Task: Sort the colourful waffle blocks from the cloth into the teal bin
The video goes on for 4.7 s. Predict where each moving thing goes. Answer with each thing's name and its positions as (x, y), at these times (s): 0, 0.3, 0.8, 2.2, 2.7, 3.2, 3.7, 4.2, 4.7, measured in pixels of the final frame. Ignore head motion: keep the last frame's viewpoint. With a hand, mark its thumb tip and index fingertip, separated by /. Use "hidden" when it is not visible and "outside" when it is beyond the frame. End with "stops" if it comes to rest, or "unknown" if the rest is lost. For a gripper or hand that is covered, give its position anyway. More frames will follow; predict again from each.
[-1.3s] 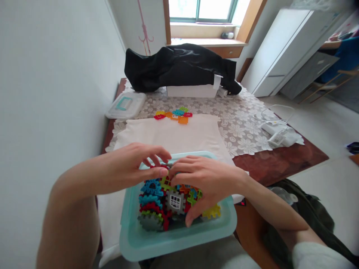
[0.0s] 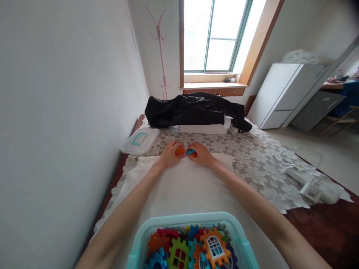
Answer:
red and yellow waffle blocks: (179, 151) (178, 158) (181, 176) (181, 179) (181, 181) (175, 181) (180, 182) stops
blue, green and orange waffle blocks: (190, 152) (192, 159) (192, 170) (192, 175) (192, 174) (195, 173) stops
left hand: (185, 153)/(184, 146) (181, 154)/(184, 156) (189, 179)/(190, 162) (185, 180)/(187, 169) (183, 182)/(186, 170) (174, 190)/(177, 167) (182, 185)/(179, 180) (184, 183)/(181, 180) (185, 184)/(182, 176)
right hand: (189, 155)/(187, 152) (190, 160)/(189, 157) (191, 165)/(191, 157) (192, 178)/(188, 170) (189, 178)/(187, 165) (192, 177)/(193, 171) stops

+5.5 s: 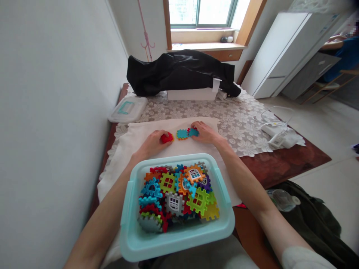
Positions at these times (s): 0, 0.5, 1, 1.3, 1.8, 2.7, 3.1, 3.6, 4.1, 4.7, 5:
small blue and red waffle blocks: (193, 132) (193, 131) (185, 127) (178, 136) (173, 139) (172, 139) (171, 139) (172, 138) (179, 134) (180, 137) (179, 138)
left hand: (172, 141)/(170, 139) (171, 141)/(170, 138) (173, 143)/(170, 135) (174, 146)/(171, 129) (177, 147)/(176, 132) (174, 145)/(172, 140) (174, 145)/(171, 139) stops
right hand: (192, 137)/(190, 130) (191, 136)/(190, 131) (184, 131)/(186, 125) (176, 141)/(177, 137) (175, 143)/(170, 143) (183, 140)/(182, 132) (183, 140)/(183, 135) (178, 145)/(178, 136) (183, 137)/(178, 131) (182, 139)/(180, 135) (179, 142)/(178, 138)

